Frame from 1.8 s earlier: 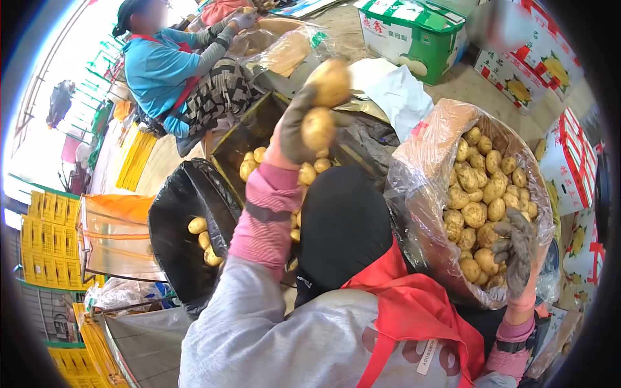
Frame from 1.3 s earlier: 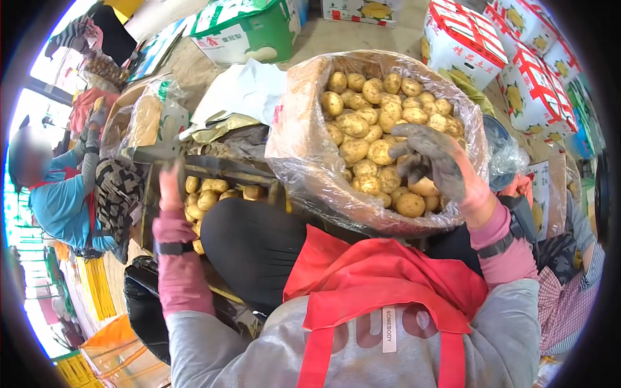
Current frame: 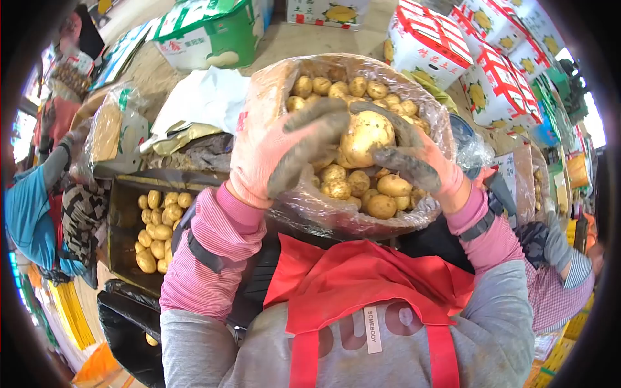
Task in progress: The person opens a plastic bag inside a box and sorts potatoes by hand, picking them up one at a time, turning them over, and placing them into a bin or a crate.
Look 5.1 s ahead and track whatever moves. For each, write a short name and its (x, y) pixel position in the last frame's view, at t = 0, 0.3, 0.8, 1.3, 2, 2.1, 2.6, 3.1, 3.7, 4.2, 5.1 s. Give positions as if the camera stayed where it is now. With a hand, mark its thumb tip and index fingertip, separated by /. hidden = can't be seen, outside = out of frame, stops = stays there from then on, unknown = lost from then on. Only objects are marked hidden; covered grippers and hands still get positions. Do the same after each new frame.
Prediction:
oval yellow potato: (367, 138) (386, 148) (373, 155) (376, 147) (283, 87) (279, 89) (341, 187) (344, 176) (341, 173) (346, 177) (352, 197)
oblong yellow potato: hidden hidden hidden hidden hidden (319, 151) (392, 133) (382, 140) (374, 136) (371, 143) (371, 145)
left hand: (332, 117)/(339, 106) (378, 172)/(378, 131) (366, 175)/(374, 112) (381, 169)/(367, 101) (247, 88)/(264, 71) (239, 77)/(266, 64) (351, 143)/(364, 136) (366, 164)/(360, 129) (371, 168)/(354, 106) (373, 176)/(361, 117) (365, 166)/(366, 140)
right hand: (376, 153)/(358, 111) (397, 172)/(390, 119) (402, 154)/(378, 144) (390, 179)/(387, 119) (320, 166)/(319, 146) (322, 162)/(324, 141) (415, 163)/(396, 108) (430, 141)/(401, 128) (415, 148)/(395, 125) (411, 148)/(398, 124) (401, 144)/(384, 131)

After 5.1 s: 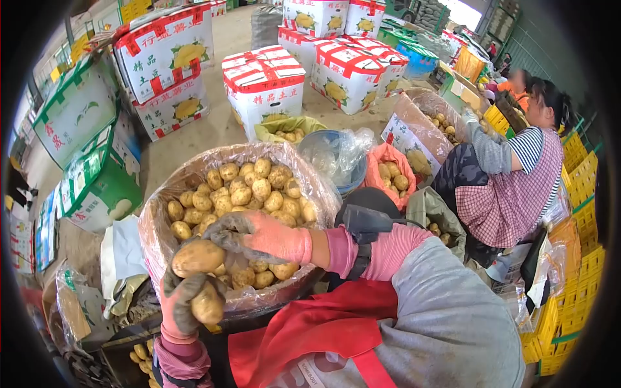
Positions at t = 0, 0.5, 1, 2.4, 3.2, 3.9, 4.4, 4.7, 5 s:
oval yellow potato: (207, 303) (122, 360) hidden hidden hidden hidden hidden hidden hidden
oblong yellow potato: (198, 258) (102, 344) hidden hidden hidden hidden hidden hidden hidden
oval yellow potato: hidden hidden hidden (195, 250) (142, 252) (209, 299) (195, 291) (200, 295) (202, 291)
large potato with a mud patch: hidden hidden hidden hidden hidden (206, 242) (194, 245) (203, 248) (199, 249)
left hand: (196, 280)/(196, 254) (100, 354)/(98, 341) (131, 359)/(129, 353) (167, 262)/(177, 236) (132, 255)/(134, 245) (197, 270)/(194, 238) (199, 277)/(177, 229) (208, 279)/(180, 232) (201, 271)/(183, 237)
right hand: (216, 241)/(209, 234) (233, 236)/(226, 229) (224, 216)/(217, 210) (215, 266)/(184, 232) (232, 218)/(228, 205) (232, 247)/(196, 224) (222, 251)/(200, 216) (222, 235)/(207, 227) (213, 250)/(196, 223)

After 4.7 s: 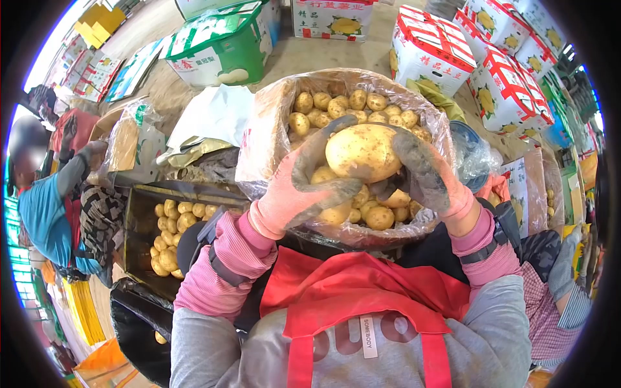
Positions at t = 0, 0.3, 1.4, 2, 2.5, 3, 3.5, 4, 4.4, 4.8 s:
oval yellow potato: (330, 196) (331, 192) (320, 197) (331, 198) (321, 204) (151, 210) hidden hidden hidden hidden
large potato with a mud patch: (365, 152) (364, 152) (368, 146) (363, 148) (353, 150) (140, 147) hidden hidden hidden hidden
left hand: (360, 187)/(348, 122) (356, 174)/(342, 129) (330, 156)/(340, 150) (342, 164)/(344, 149) (336, 168)/(356, 141) (119, 187)/(144, 151) (169, 218)/(168, 213) (317, 134)/(314, 112) (304, 153)/(292, 132) (348, 173)/(332, 131)
right hand: (395, 155)/(372, 136) (391, 162)/(375, 126) (407, 131)/(369, 144) (390, 154)/(377, 137) (372, 183)/(377, 119) (402, 141)/(389, 127) (379, 151)/(369, 132) (409, 159)/(412, 150) (395, 172)/(409, 168) (362, 158)/(358, 149)

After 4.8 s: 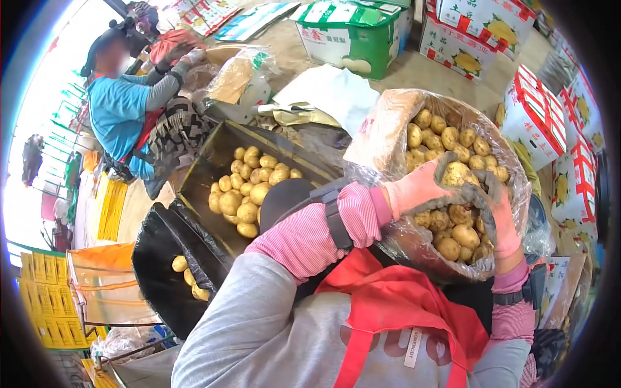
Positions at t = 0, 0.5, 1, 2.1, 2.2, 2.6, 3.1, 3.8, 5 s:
dirt-speckled yellow potato: (459, 178) (477, 178) (474, 176) (426, 195) (429, 206) (438, 219) (434, 214) (145, 235) hidden
long mud-spotted potato: hidden hidden hidden (470, 198) (476, 193) (482, 194) (481, 193) (124, 205) hidden
left hand: (457, 196)/(454, 155) (472, 187)/(475, 151) (462, 177)/(472, 150) (438, 151)/(450, 169) (446, 173)/(453, 177) (469, 196)/(473, 185) (463, 177)/(464, 200) (110, 224)/(124, 197) (113, 154)/(131, 132)
right hand: (472, 189)/(469, 180) (500, 192)/(483, 176) (483, 208)/(474, 176) (482, 201)/(469, 201) (494, 195)/(474, 194) (510, 189)/(477, 194) (482, 216)/(486, 184) (488, 202)/(476, 184) (529, 172)/(522, 161)

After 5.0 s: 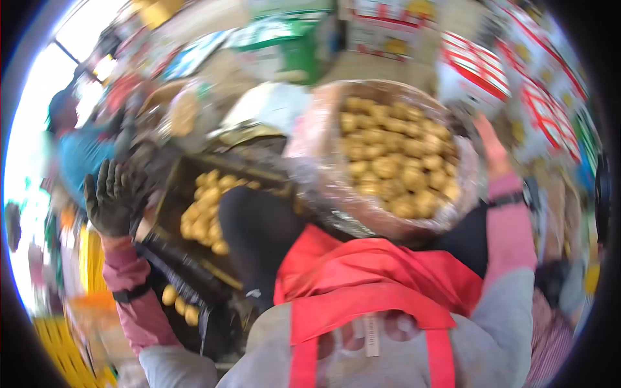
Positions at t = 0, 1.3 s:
left hand: (93, 186)/(105, 165) (351, 105)/(358, 103)
right hand: (460, 115)/(450, 109) (383, 170)/(391, 146)

